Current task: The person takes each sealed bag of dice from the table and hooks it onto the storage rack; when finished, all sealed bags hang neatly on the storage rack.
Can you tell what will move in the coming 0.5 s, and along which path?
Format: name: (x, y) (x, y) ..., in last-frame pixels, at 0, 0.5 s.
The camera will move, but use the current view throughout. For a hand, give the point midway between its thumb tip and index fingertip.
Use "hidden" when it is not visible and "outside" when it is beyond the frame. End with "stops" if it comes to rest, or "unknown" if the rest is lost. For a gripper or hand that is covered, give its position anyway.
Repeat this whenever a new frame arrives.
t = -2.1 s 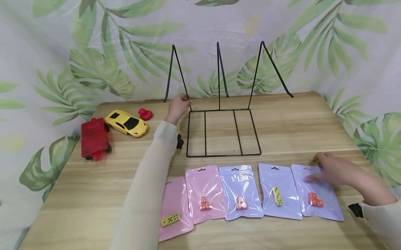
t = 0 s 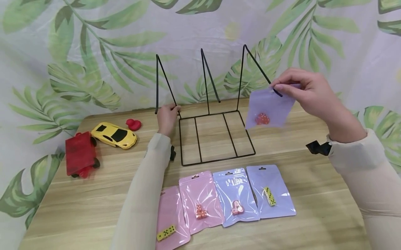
purple bag of orange dice: (269, 107) (259, 96)
right hand: (266, 89) (256, 75)

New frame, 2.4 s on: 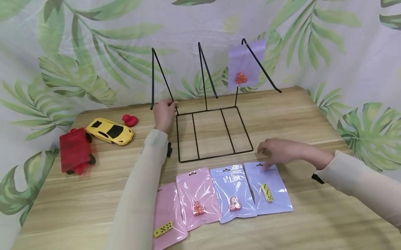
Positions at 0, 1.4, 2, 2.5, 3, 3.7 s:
purple bag of yellow dice: (268, 188) (271, 148) (224, 124) (212, 115) (208, 102) (201, 77)
right hand: (251, 157) (263, 139) (222, 107) (208, 94) (204, 81) (194, 55)

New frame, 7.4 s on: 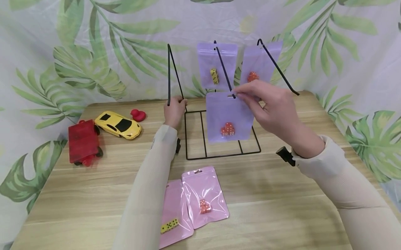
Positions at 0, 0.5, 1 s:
purple bag of orange dice: (229, 117) (223, 102) (217, 83)
right hand: (229, 96) (221, 81) (214, 60)

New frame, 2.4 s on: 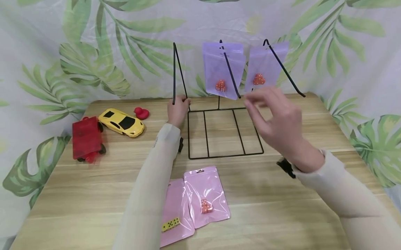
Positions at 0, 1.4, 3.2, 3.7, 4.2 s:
pink bag of orange dice: (206, 197) (213, 189) (176, 96) (175, 81) (175, 72)
right hand: (237, 100) (214, 166) (180, 81) (178, 62) (178, 57)

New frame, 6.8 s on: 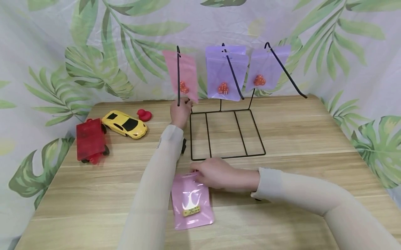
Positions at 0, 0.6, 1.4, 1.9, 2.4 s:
pink bag of yellow dice: (192, 201) (210, 159) (183, 128) (181, 110) (178, 88)
left hand: (185, 104) (185, 103) (176, 115) unknown
right hand: (185, 175) (208, 145) (183, 108) (180, 91) (181, 72)

